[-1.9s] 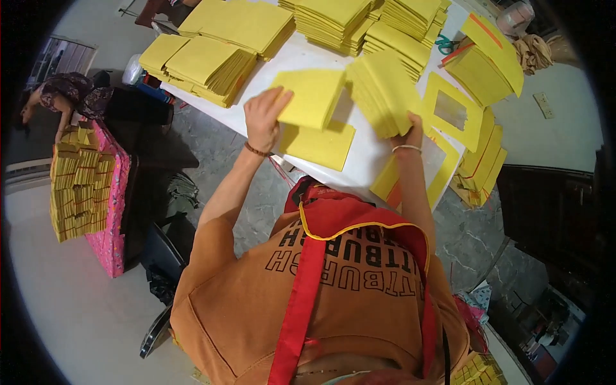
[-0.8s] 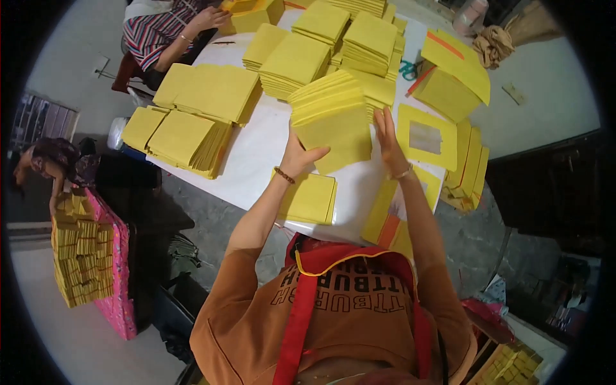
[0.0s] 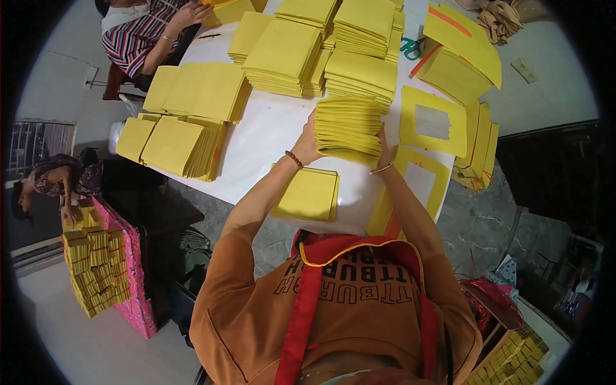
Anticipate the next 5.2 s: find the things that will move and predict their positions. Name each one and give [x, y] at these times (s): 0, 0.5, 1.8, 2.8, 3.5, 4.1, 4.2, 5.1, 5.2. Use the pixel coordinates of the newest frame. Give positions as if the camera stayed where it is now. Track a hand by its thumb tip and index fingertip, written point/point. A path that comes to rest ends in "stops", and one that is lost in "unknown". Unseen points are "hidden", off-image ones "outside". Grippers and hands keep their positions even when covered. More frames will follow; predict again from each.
thick stack of folded yellow paper: [347, 130] [367, 125] outside outside hidden hidden hidden outside outside
left hand: [341, 154]/[328, 113] [359, 140]/[344, 110] outside outside/[304, 9] [386, 190]/[373, 175] [298, 215]/[309, 198] [298, 214]/[309, 198] [286, 193]/[269, 183] [290, 197]/[281, 185]
right hand: [383, 122]/[364, 115] [385, 127]/[404, 83] outside [441, 80]/[431, 72] [445, 204]/[440, 196] [445, 201]/[438, 194] [445, 203]/[440, 196] [330, 207]/[332, 195] [330, 208]/[331, 194]

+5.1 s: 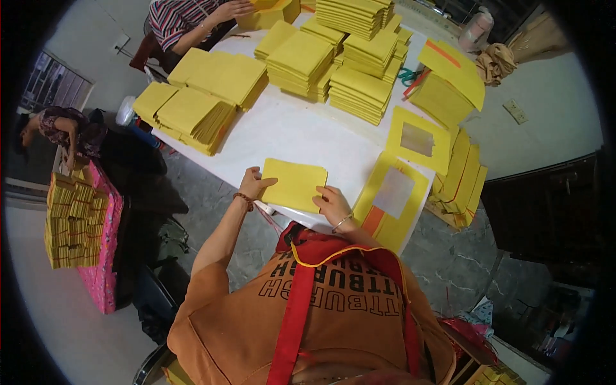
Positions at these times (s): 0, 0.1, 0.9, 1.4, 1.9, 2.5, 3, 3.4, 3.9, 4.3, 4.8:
thin stack of folded yellow paper: [294, 184] [292, 183] [314, 155] [312, 136] [302, 136] [292, 133] stops
left hand: [275, 180]/[262, 171] [278, 183]/[272, 174] [294, 159]/[293, 145] [289, 132]/[289, 129] [278, 131]/[275, 125] [258, 121]/[247, 114] [366, 182]/[365, 170] [372, 193]/[371, 173] [368, 219]/[369, 216] [370, 211]/[369, 211] [369, 208]/[368, 209]
right hand: [314, 198]/[318, 189] [314, 199]/[317, 188] [324, 173]/[329, 158] [319, 146]/[342, 131] [374, 171]/[379, 157] [429, 219]/[431, 214] [419, 216]/[417, 209] [415, 218]/[421, 210] [412, 225]/[400, 222] [415, 223]/[402, 218] [414, 223]/[405, 216]

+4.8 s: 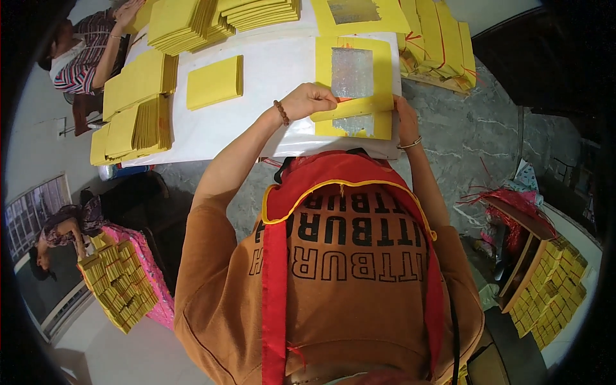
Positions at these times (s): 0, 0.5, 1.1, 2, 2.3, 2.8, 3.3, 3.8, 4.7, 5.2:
left hand: [334, 105]/[336, 107] [335, 104]/[336, 107] [334, 105]/[336, 108] [336, 120]/[351, 108] [332, 139]/[350, 122] [340, 120]/[340, 115] [334, 116]/[356, 110] [336, 141]/[353, 115] [327, 108]/[328, 102] [333, 108]/[338, 100]
right hand: [399, 99]/[386, 96] [379, 113]/[383, 96] [379, 115]/[382, 97] [381, 116]/[382, 98] [382, 111]/[381, 104] [387, 110]/[384, 103] [382, 105]/[382, 95] [377, 100]/[376, 89] [387, 96]/[384, 89] [380, 99]/[378, 94]

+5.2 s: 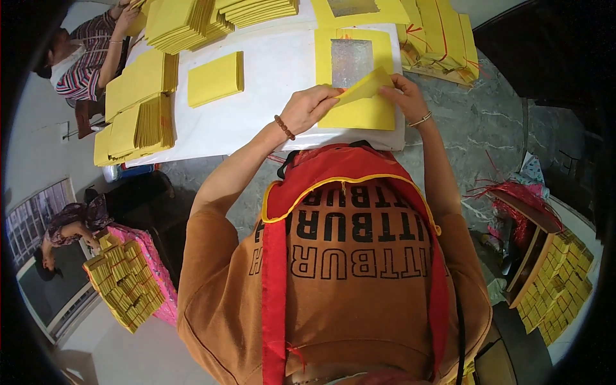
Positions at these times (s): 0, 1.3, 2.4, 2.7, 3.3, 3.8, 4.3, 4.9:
left hand: [335, 100]/[339, 92] [332, 101]/[333, 103] [331, 101]/[335, 105] [331, 101]/[334, 105] [337, 85]/[342, 94] [361, 67]/[362, 76] [363, 67]/[364, 67] [358, 67]/[361, 63]
right hand: [382, 89]/[380, 85] [408, 91]/[398, 85] [394, 101]/[394, 84] [394, 101]/[394, 84] [394, 101]/[394, 82] [362, 97]/[367, 83] [358, 96]/[368, 73] unknown

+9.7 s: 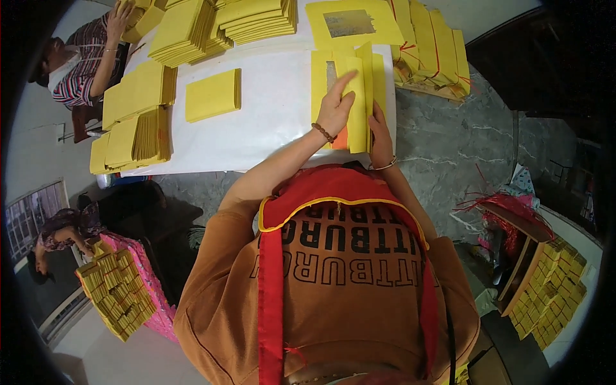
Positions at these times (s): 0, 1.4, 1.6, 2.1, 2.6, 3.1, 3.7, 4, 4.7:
left hand: [354, 91]/[355, 78] [364, 96]/[360, 83] [365, 98]/[360, 83] [354, 98]/[355, 88] [364, 97]/[360, 85] [350, 95]/[348, 93] [328, 91]/[327, 91] [331, 91]/[331, 90] [370, 91]/[361, 75]

